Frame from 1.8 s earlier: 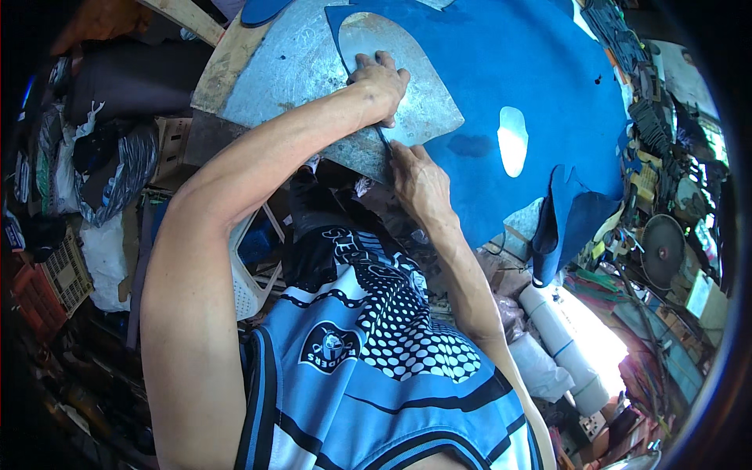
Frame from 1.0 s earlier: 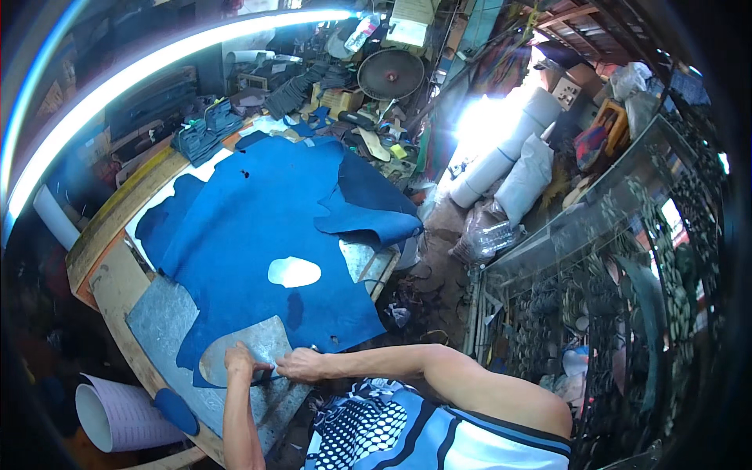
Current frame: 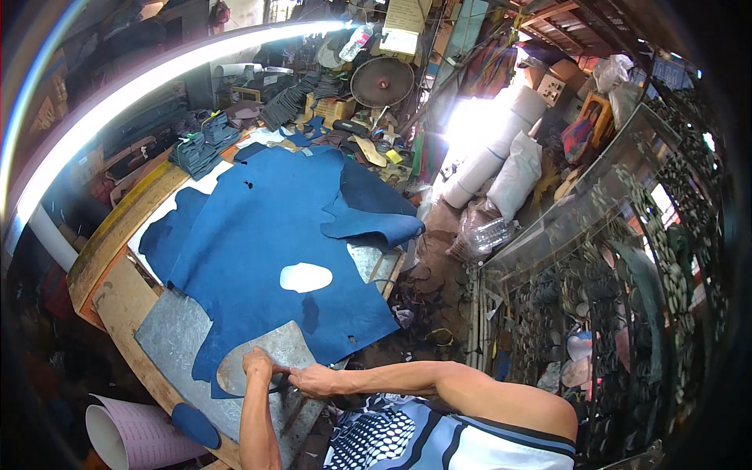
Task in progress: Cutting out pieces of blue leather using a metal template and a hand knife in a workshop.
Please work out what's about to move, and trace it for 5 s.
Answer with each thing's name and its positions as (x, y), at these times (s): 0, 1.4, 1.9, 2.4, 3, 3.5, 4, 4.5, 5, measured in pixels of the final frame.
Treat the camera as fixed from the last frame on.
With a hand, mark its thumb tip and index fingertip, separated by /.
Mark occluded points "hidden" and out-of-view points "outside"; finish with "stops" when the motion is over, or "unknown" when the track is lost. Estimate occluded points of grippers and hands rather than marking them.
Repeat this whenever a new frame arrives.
small hand knife: (286, 375) (327, 414) (418, 328) (398, 296) (433, 264) (413, 216) (365, 213) (387, 221) (377, 229)
large blue leather hide: (280, 241) (280, 241) (280, 241) (280, 241) (280, 241) (280, 241) (265, 245) (272, 259) (266, 269)
left hand: (288, 372)/(251, 354) (292, 373)/(255, 356) (286, 385)/(246, 371) (286, 382)/(246, 377) (286, 306)/(266, 307) (382, 241)/(356, 237) (321, 245)/(302, 239) (365, 234)/(354, 224) (363, 245)/(353, 243)
right hand: (302, 390)/(297, 381) (340, 414)/(335, 409) (403, 310)/(407, 322) (396, 295)/(393, 304) (432, 252)/(420, 252) (407, 220)/(409, 218) (372, 218)/(364, 220) (385, 223)/(379, 223) (388, 234)/(377, 227)

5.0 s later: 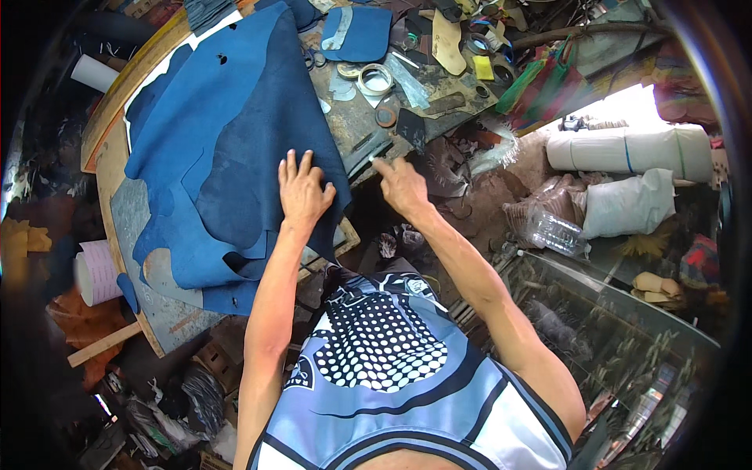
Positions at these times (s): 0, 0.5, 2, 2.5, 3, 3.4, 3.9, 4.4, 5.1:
small hand knife: (377, 163) (393, 150) (412, 157) (452, 220) (460, 238) (472, 242) (445, 135) (423, 146) (420, 148)
large blue leather hide: (235, 153) (235, 155) (235, 153) (247, 133) stops
dark rectangular sharpening stone: (365, 153) (365, 153) (365, 153) (367, 147) (418, 129) stops
left hand: (332, 183)/(320, 175) (340, 179)/(311, 156) (345, 175)/(343, 146) (344, 171)/(353, 134) (390, 148)/(402, 112) (406, 141)/(414, 102) (401, 151)/(386, 124) (408, 150)/(389, 127) (411, 151)/(393, 126)
right hand: (389, 178)/(380, 160) (399, 165)/(389, 149) (400, 162)/(407, 142) (443, 222)/(453, 206) (453, 237)/(463, 223) (464, 240)/(475, 226) (449, 157)/(448, 137) (433, 157)/(428, 140) (436, 158)/(429, 141)

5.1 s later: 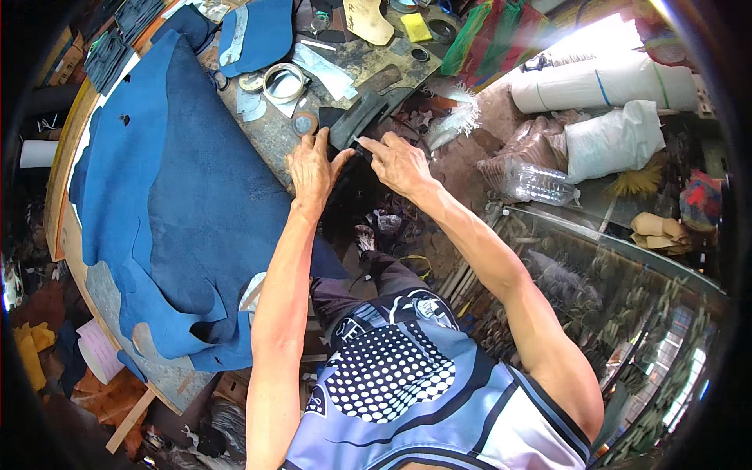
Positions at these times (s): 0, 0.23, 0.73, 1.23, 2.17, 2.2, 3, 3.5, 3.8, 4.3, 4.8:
small hand knife: (362, 143) (360, 142) (363, 136) (378, 137) (387, 122) (388, 123) (354, 141) (367, 134) (390, 122) (375, 129) (358, 142)
right hand: (383, 150)/(371, 132) (381, 150)/(369, 132) (384, 146)/(374, 128) (392, 148)/(384, 131) (387, 131)/(382, 112) (383, 136)/(377, 118) (373, 149)/(364, 132) (382, 141)/(372, 124) (382, 139)/(373, 123) (374, 147)/(366, 130) (373, 149)/(363, 134)

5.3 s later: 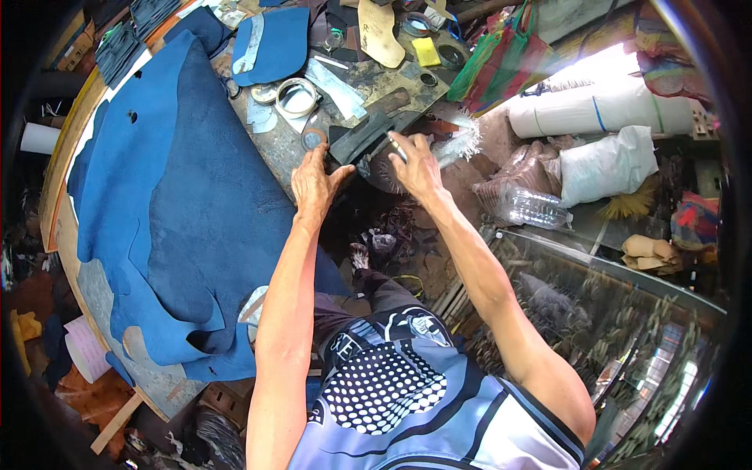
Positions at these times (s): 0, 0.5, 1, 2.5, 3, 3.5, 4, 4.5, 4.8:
small hand knife: (397, 148) (383, 146) (369, 157) (387, 142) (376, 151) (361, 163) (365, 158) (375, 147) (382, 147)
right hand: (394, 155)/(393, 133) (382, 154)/(381, 139) (376, 161)/(373, 143) (381, 157)/(376, 144) (381, 158)/(375, 141) (375, 164)/(370, 148) (374, 162)/(369, 148) (374, 159)/(369, 145) (382, 158)/(376, 143)

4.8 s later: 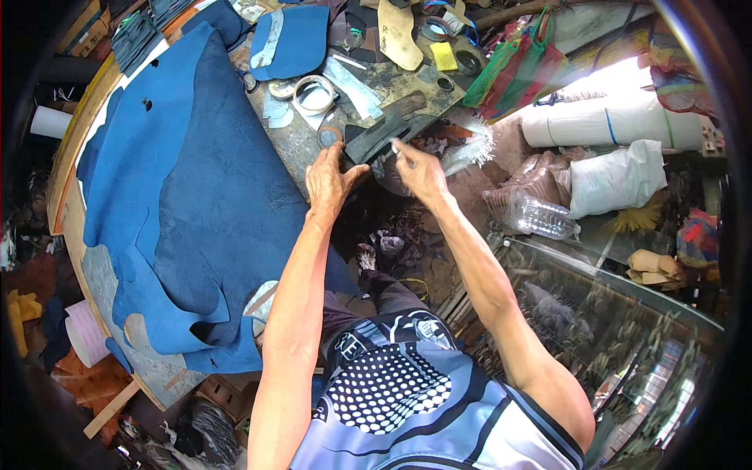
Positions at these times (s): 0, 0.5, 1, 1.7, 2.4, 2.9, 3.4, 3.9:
small hand knife: (396, 149) (407, 138) (387, 156) (382, 163) (413, 185) (230, 331) (256, 272) (122, 312)
large blue leather hide: (180, 189) (180, 189) (180, 189) (180, 189) (210, 191) (204, 193) (226, 170) (230, 150)
left hand: (365, 167)/(341, 143) (364, 165)/(340, 142) (366, 166)/(341, 143) (365, 162)/(341, 140) (235, 304)/(233, 294) (171, 355)/(170, 350) (175, 334)/(162, 327) (178, 325)/(163, 321)
right hand: (395, 160)/(390, 145) (408, 150)/(406, 132) (400, 168)/(385, 153) (395, 180)/(382, 165) (408, 167)/(409, 159) (219, 333)/(212, 317) (240, 279)/(255, 255) (123, 313)/(119, 307)

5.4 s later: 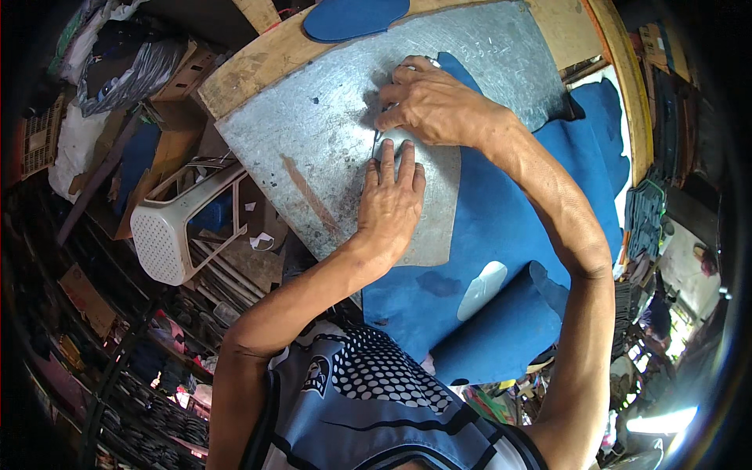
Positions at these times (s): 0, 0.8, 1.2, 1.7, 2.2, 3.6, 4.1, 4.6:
small hand knife: (385, 115) (386, 110) (391, 101) (396, 93) (400, 89) (427, 89) (438, 92) (445, 109)
left hand: (399, 200)/(413, 163) (405, 206)/(413, 163) (407, 207)/(414, 164) (408, 204)/(416, 154) (407, 208)/(418, 144) unknown
right hand: (401, 120)/(380, 125) (406, 107)/(382, 112) (408, 103)/(392, 101) (413, 101)/(396, 98) (414, 98)/(397, 97) (438, 101)/(425, 86) (450, 104)/(438, 91) (454, 118)/(444, 101)

